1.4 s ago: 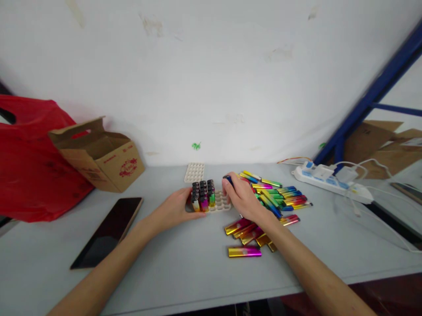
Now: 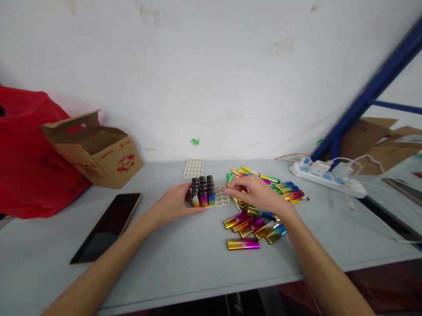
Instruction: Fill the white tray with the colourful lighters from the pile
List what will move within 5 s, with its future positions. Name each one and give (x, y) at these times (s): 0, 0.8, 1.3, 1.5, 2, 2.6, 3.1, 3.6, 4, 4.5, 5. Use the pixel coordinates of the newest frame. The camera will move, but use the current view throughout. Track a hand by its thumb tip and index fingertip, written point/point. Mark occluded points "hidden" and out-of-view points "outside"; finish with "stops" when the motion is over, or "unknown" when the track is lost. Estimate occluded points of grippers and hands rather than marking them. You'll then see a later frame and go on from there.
magenta and gold lighter: (244, 244) (240, 236) (240, 169) (229, 177) (229, 182) (214, 184) stops
red and gold lighter: hidden hidden hidden hidden hidden hidden hidden (244, 179) (238, 171) (234, 172) (234, 179)
right hand: (222, 191)/(230, 198) (247, 235)/(240, 234) (234, 155)/(235, 167) (226, 159)/(223, 168) (224, 170)/(230, 188) (215, 178)/(216, 179) (221, 182)/(218, 172) (243, 181)/(243, 183) (237, 167)/(238, 164) (226, 167)/(229, 176) (224, 174)/(231, 185)

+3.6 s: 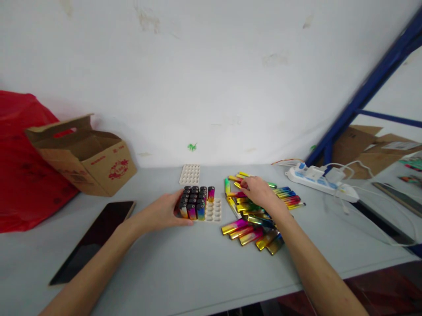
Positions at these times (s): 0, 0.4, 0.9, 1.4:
red and gold lighter: (241, 184) (236, 177) (232, 178) (232, 185)
right hand: (240, 186)/(241, 189) (235, 173)/(235, 170) (225, 173)/(227, 182) (222, 180)/(229, 192)

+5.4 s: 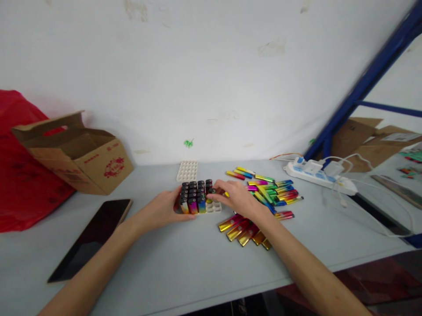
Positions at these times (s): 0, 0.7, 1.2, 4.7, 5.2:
blue and gold lighter: (245, 172) (245, 172) (245, 170) (210, 199) (210, 199)
red and gold lighter: (235, 176) (235, 176) (235, 176) (223, 181) (235, 173)
right hand: (206, 197)/(211, 194) (205, 198)/(214, 198) (247, 174)/(244, 168) (226, 186)/(229, 183) (233, 162)/(234, 165)

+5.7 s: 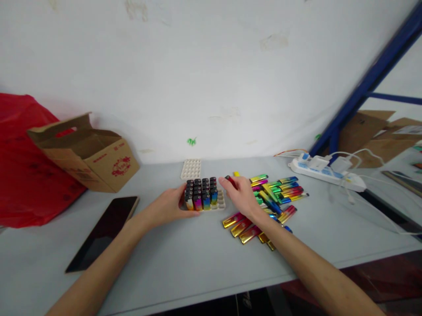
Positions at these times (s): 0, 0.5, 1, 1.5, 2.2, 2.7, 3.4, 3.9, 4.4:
red and gold lighter: (231, 182) (227, 178) (216, 194) (216, 200) stops
silver and gold lighter: (237, 175) (237, 175) (237, 175) (237, 175) (238, 178) (234, 166) (234, 177) (229, 176) (221, 186)
right hand: (217, 177)/(231, 193) (218, 176)/(219, 182) (214, 193)/(213, 192) (221, 202)/(218, 200) (238, 180)/(240, 177) (237, 163)/(236, 164) (226, 170)/(235, 185) (223, 173)/(225, 183) (220, 184)/(221, 187)

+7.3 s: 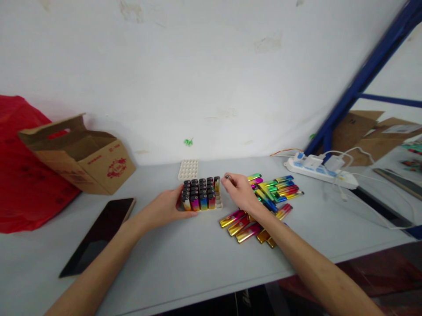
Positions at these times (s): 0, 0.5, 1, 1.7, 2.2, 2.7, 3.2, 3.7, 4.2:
silver and gold lighter: (229, 179) (231, 177) (223, 182) (224, 188) (225, 186) (222, 190) (220, 187) stops
magenta and gold lighter: (231, 219) (231, 219) (231, 219) (231, 219) (231, 219) (231, 219) (229, 210) (237, 177) (232, 178)
right hand: (220, 178)/(230, 189) (223, 177)/(233, 187) (218, 177)/(217, 181) (216, 193)/(216, 194) (217, 188)/(217, 187) (215, 195)/(224, 197) (229, 212)/(230, 209) (227, 166)/(231, 178) (220, 172)/(232, 187)

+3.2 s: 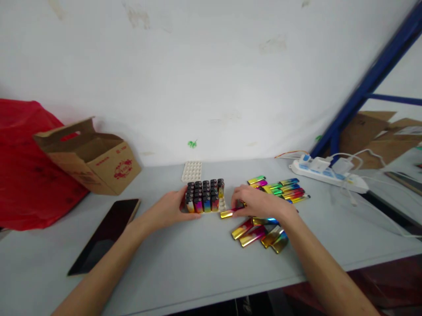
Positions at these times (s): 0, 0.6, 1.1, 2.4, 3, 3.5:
magenta and gold lighter: (233, 212) (242, 180) (236, 181) (226, 195) (222, 194) (222, 194)
right hand: (232, 215)/(234, 211) (231, 169)/(235, 180) (224, 175)/(236, 190) (218, 200)/(219, 199) (222, 203)/(230, 203) (238, 229)/(236, 222)

